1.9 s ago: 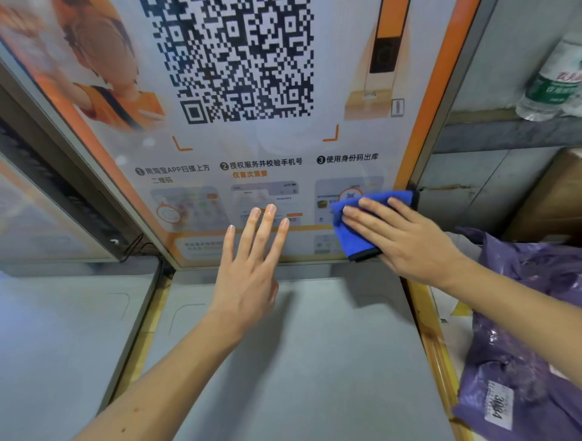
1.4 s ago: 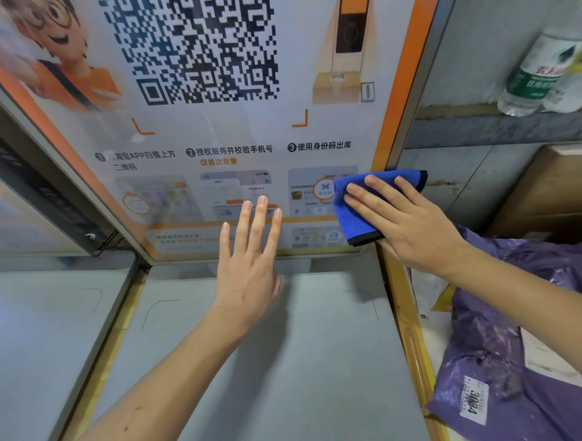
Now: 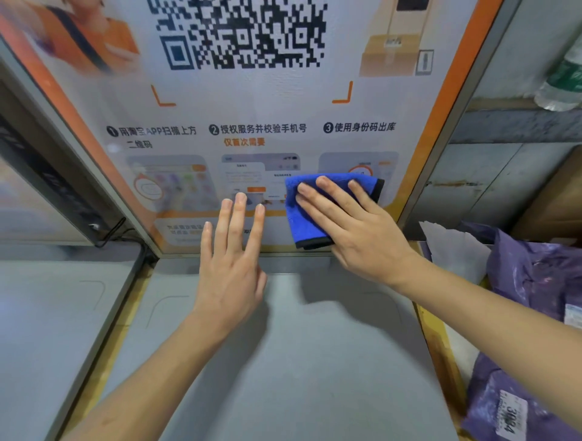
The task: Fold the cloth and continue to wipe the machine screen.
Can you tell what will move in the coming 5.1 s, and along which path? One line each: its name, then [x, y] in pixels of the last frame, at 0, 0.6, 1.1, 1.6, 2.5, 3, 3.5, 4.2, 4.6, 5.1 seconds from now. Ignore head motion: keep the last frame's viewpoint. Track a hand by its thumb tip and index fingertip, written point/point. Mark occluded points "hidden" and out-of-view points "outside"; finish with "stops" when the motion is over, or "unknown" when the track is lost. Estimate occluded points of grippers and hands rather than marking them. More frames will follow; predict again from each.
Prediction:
blue cloth with black trim: [329, 209] [279, 242] [244, 248] [209, 245] [188, 270] [207, 273] [240, 262] [286, 272] [323, 266] [354, 274]
left hand: [253, 272]/[254, 207] [214, 264]/[208, 204] [177, 262]/[161, 203] [149, 266]/[132, 209] [133, 277]/[124, 224] [151, 283]/[146, 232] [175, 288]/[173, 236] [221, 290]/[229, 238] [245, 292]/[254, 238] [270, 291]/[284, 240]
right hand: [331, 226]/[307, 189] [298, 251]/[259, 228] [263, 257]/[224, 237] [226, 255]/[187, 233] [198, 281]/[168, 262] [219, 282]/[192, 259] [254, 271]/[225, 249] [303, 280]/[272, 258] [336, 278]/[308, 253] [369, 283]/[340, 260]

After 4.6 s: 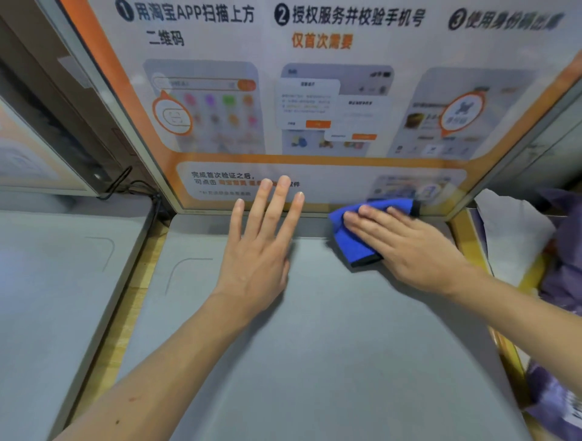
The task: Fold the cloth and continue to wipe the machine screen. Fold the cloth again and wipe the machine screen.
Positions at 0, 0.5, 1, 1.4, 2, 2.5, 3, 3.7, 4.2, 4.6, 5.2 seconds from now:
blue cloth with black trim: [370, 231] [402, 242] [427, 234] [447, 212] [425, 211] hidden hidden hidden hidden hidden hidden
left hand: [277, 257]/[295, 193] [308, 257]/[331, 197] [334, 261]/[370, 201] [343, 259]/[379, 199] [385, 212]/[393, 181] unknown
right hand: [385, 245]/[353, 215] [418, 252]/[387, 225] [447, 243]/[413, 219] [461, 223]/[433, 194] [464, 193]/[433, 171] unknown

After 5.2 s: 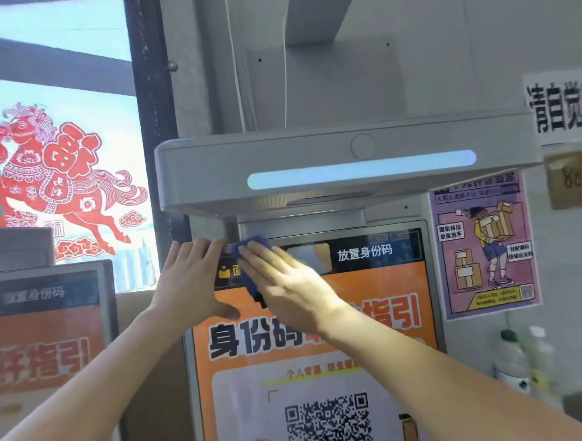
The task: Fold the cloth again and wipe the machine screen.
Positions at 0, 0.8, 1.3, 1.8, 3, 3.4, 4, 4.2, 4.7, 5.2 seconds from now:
blue cloth with black trim: [252, 266] [395, 240] [404, 235] [409, 256] [423, 381] outside outside outside outside outside
left hand: [246, 314]/[228, 241] [280, 300]/[239, 243] [291, 306]/[243, 245] [292, 304]/[238, 247] unknown
right hand: [270, 280]/[248, 253] [394, 257]/[389, 223] [406, 247]/[401, 216] [417, 274]/[405, 238] [439, 394]/[416, 380] outside outside outside outside outside

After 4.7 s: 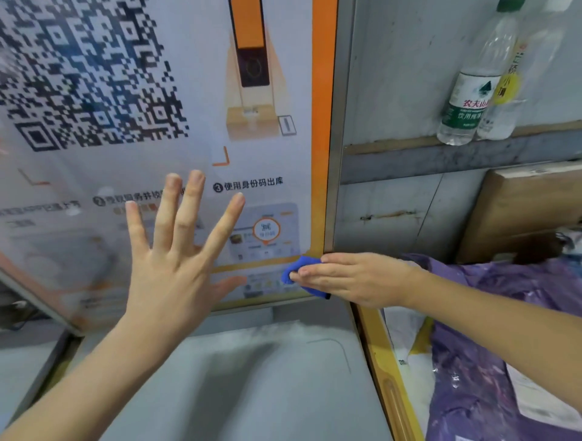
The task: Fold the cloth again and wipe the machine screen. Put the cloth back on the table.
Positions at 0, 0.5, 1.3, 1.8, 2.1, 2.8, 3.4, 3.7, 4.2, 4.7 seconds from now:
blue cloth with black trim: [306, 275] [305, 296] [289, 288] [261, 305] [238, 293] [233, 310] [259, 331] [319, 386] outside outside
left hand: [236, 276]/[230, 195] [236, 276]/[231, 198] [229, 290]/[225, 215] [224, 303]/[221, 241] [232, 299]/[227, 273] [218, 288]/[219, 275] [237, 321]/[235, 294] [288, 358]/[298, 364] outside outside
right hand: [342, 273]/[300, 272] [340, 293]/[304, 296] [316, 290]/[284, 282] [289, 307]/[257, 299] [260, 299]/[245, 282] [219, 314]/[236, 273] [281, 296]/[287, 275] [364, 362]/[344, 354] outside outside

